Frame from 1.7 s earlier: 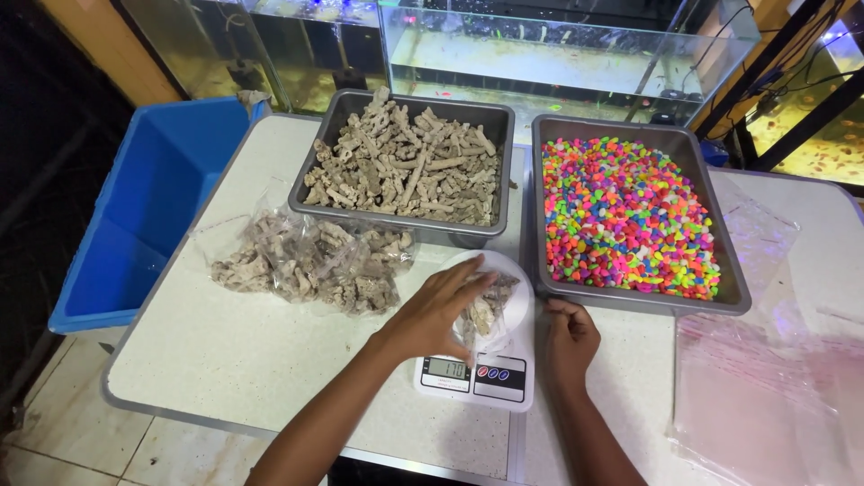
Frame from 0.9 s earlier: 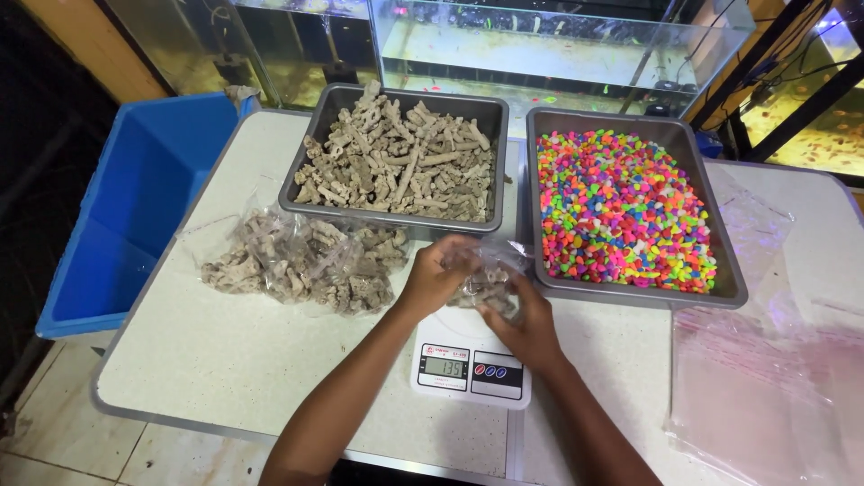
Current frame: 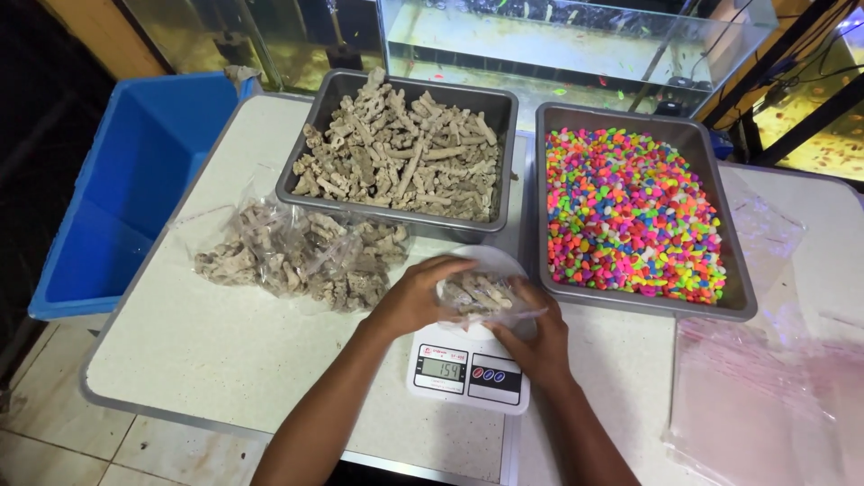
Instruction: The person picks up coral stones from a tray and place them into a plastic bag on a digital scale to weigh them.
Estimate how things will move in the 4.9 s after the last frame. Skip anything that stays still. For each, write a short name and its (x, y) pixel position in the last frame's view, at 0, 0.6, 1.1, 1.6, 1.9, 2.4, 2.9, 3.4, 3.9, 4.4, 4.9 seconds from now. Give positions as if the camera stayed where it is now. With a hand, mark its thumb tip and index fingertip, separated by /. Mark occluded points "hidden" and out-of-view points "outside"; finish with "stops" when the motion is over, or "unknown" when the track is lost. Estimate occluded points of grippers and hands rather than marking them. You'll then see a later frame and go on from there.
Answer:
small beige coral stone: hidden hidden hidden hidden hidden (365, 165) (389, 184) (436, 260) (488, 341) (477, 340) (477, 340)
left hand: (469, 328)/(477, 263) (445, 338)/(452, 256) (440, 266)/(440, 251) (400, 203)/(393, 196) (387, 199)/(358, 177) (370, 182)/(362, 166) (389, 190)/(398, 174) (474, 330)/(487, 333) (500, 330)/(499, 325) (475, 333)/(461, 328) (457, 335)/(446, 329)
right hand: (489, 326)/(515, 284) (624, 341)/(567, 304) (636, 313)/(582, 299) (630, 306)/(582, 297) stops

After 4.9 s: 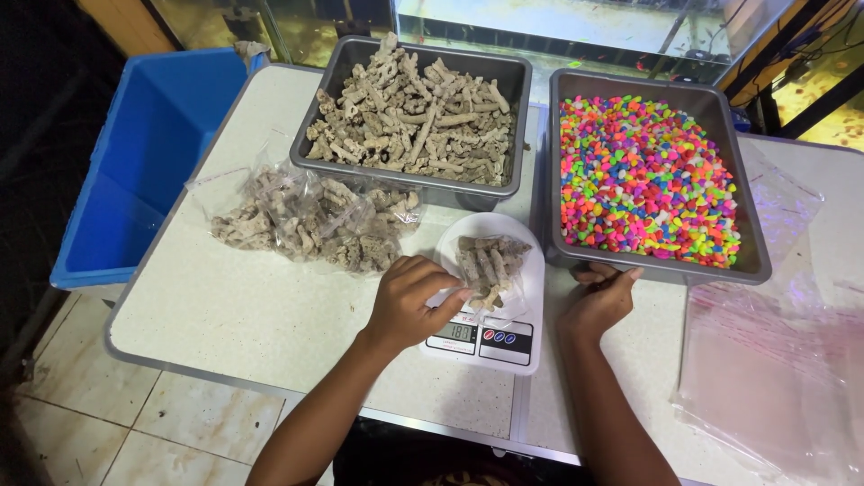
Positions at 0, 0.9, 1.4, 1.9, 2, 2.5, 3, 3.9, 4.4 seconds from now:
clear plastic bag of coral stones: (490, 266) (491, 268) (501, 258) (502, 246) (499, 248) (495, 242) (495, 247) (495, 259) (494, 254)
left hand: (471, 291)/(460, 287) (485, 339)/(489, 305) (481, 273)/(474, 270) (492, 255)/(475, 205) (497, 300)/(480, 187) (506, 279)/(481, 178) (497, 288)/(480, 193) (485, 294)/(493, 220) (461, 302)/(478, 214)
right hand: (641, 268)/(592, 263) (558, 291)/(555, 288) (526, 288)/(532, 283) (530, 235)/(539, 235) (531, 236)/(537, 235) (532, 227)/(530, 228) (532, 246)/(554, 216) (510, 288)/(520, 268) (548, 290)/(541, 272)

